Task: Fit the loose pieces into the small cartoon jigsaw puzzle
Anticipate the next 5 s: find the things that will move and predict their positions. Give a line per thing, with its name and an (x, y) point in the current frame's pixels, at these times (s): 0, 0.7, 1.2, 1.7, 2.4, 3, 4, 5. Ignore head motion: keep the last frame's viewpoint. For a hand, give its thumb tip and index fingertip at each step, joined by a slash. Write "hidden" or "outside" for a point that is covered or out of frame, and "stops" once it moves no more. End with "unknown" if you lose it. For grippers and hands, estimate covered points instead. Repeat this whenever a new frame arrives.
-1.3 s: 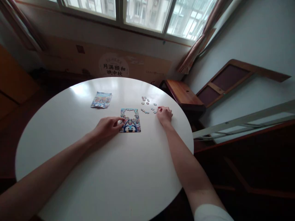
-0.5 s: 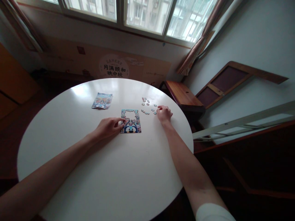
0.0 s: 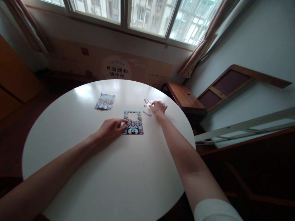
small jigsaw piece: (150, 106) (150, 106) (151, 105) (136, 110) (131, 118) stops
right hand: (150, 106)/(151, 105) (150, 107)/(151, 106) (151, 107)/(152, 106) (136, 111)/(135, 108) (134, 120)/(131, 119) (133, 119)/(130, 119) (145, 107)/(143, 108) (161, 114)/(160, 112)

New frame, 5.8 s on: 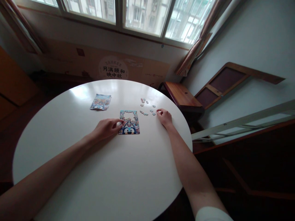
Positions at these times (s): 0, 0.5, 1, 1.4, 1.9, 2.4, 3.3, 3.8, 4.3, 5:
right hand: (158, 113)/(157, 112) (158, 113)/(157, 112) (158, 113)/(157, 112) (159, 113)/(157, 112) (158, 113)/(157, 112) (158, 113)/(155, 114) (154, 113)/(153, 112) (154, 113)/(153, 112) (154, 113)/(153, 112) (153, 112)/(150, 110)

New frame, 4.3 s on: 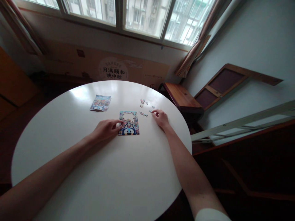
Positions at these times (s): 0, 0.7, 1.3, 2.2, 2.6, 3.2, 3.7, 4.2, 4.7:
right hand: (154, 114)/(152, 113) (153, 113)/(150, 111) (155, 114)/(150, 112) (155, 114)/(149, 113) (157, 112)/(152, 112) (155, 114)/(152, 114) (156, 114)/(152, 114) (156, 114)/(152, 113) (147, 111)/(147, 112)

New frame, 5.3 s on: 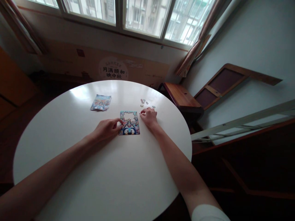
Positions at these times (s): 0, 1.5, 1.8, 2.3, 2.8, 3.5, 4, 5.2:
small jigsaw piece: (142, 113) (138, 110) (137, 109) (137, 110) (137, 110) (137, 109) (137, 111) (132, 119)
right hand: (141, 114)/(141, 114) (139, 110)/(141, 110) (139, 111)/(141, 110) (139, 111)/(141, 110) (139, 111)/(141, 110) (140, 111)/(139, 109) (138, 111)/(138, 110) (133, 120)/(132, 120)

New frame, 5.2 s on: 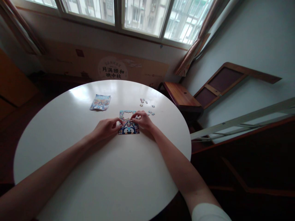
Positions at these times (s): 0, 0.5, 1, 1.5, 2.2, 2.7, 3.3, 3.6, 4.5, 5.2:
right hand: (132, 120)/(131, 120) (132, 119)/(131, 118) (134, 117)/(132, 116) (163, 112)/(161, 110) (161, 112)/(159, 111) stops

